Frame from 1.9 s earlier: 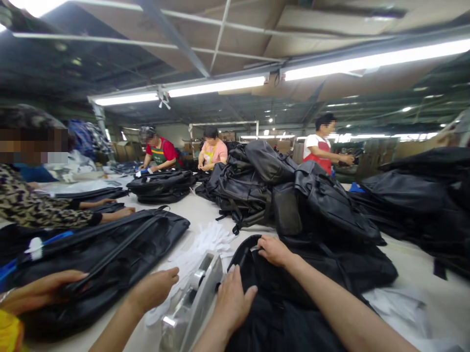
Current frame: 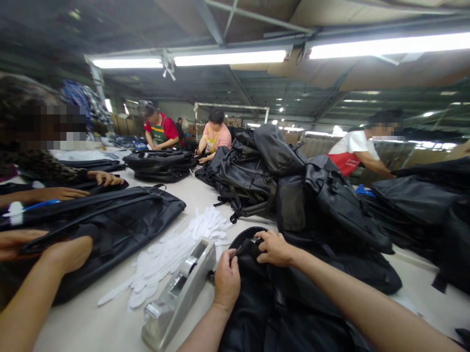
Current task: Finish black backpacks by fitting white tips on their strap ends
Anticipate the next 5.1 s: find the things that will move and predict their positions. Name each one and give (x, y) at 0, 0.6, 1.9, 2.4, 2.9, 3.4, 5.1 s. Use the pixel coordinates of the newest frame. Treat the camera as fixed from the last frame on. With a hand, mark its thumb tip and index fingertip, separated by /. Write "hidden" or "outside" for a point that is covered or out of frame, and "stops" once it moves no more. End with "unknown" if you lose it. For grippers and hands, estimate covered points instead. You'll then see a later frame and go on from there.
black backpack: (286, 313) (303, 315) (301, 309) (307, 308) (313, 311) (300, 294) (299, 304)
left hand: (236, 256)/(238, 253) (270, 302)/(254, 272) (254, 289)/(243, 271) (251, 289)/(238, 268) (278, 313)/(251, 271) (248, 274)/(248, 287) unknown
right hand: (260, 258)/(264, 257) (273, 233)/(278, 241) (270, 241)/(274, 246) (269, 271)/(273, 260) (264, 232)/(265, 236) unknown

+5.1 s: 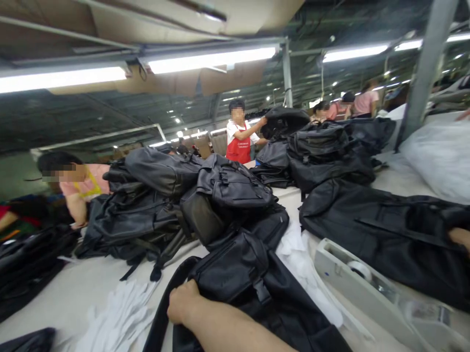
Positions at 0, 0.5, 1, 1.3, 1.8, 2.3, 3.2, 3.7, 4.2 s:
black backpack: (250, 303) (252, 317) (267, 284) (266, 285) (270, 297) (269, 300) (267, 298) (259, 301) (248, 348)
right hand: (169, 316)/(171, 303) (278, 259)/(274, 261) (284, 283)/(268, 263) (290, 281)/(272, 267) (271, 251)/(267, 248) (269, 261)/(265, 258) (269, 277)/(267, 273) (277, 285)/(267, 271) (280, 276)/(274, 253)

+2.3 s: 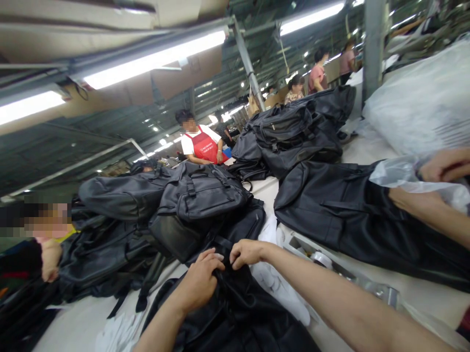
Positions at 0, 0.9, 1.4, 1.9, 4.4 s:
black backpack: (231, 318) (225, 320) (222, 322) outside outside
left hand: (211, 275)/(226, 270) (228, 264)/(228, 271) (196, 268)/(196, 265) (155, 351)/outside outside
right hand: (234, 272)/(230, 269) (227, 295)/(230, 287) (240, 298)/(234, 282) (251, 281)/(245, 258) unknown

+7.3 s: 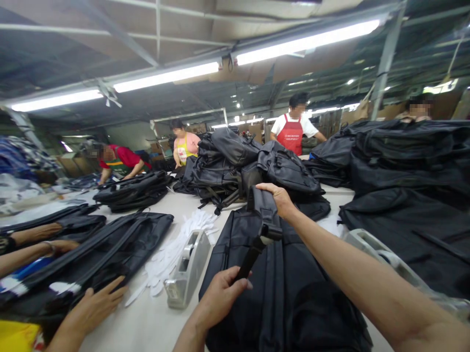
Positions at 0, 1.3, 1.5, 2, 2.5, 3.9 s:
black backpack: (279, 284) (279, 266) (283, 265) (286, 271) (287, 269) (269, 274)
left hand: (248, 281)/(252, 277) (249, 234)/(254, 242) (248, 238)/(249, 248) (245, 236)/(245, 250) (237, 239)/(250, 242) (240, 297)/(238, 288)
right hand: (263, 196)/(255, 189) (252, 257)/(252, 264) (254, 262)/(250, 273) (271, 306)/(285, 317) (268, 317)/(276, 327) (298, 282)/(284, 264)

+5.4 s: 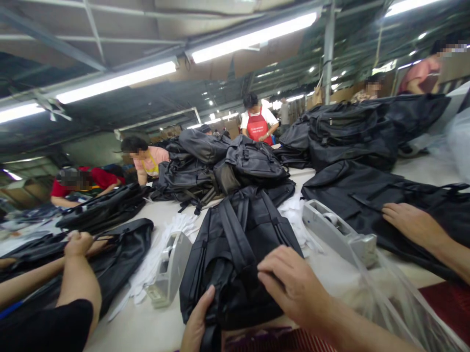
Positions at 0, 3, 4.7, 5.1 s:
black backpack: (239, 259) hidden (237, 259) (229, 254)

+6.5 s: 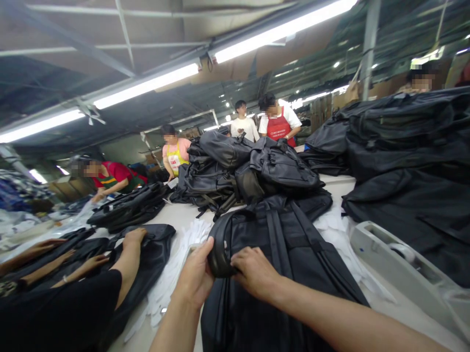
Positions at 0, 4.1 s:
right hand: (232, 275)/(231, 273) (296, 258)/(297, 263)

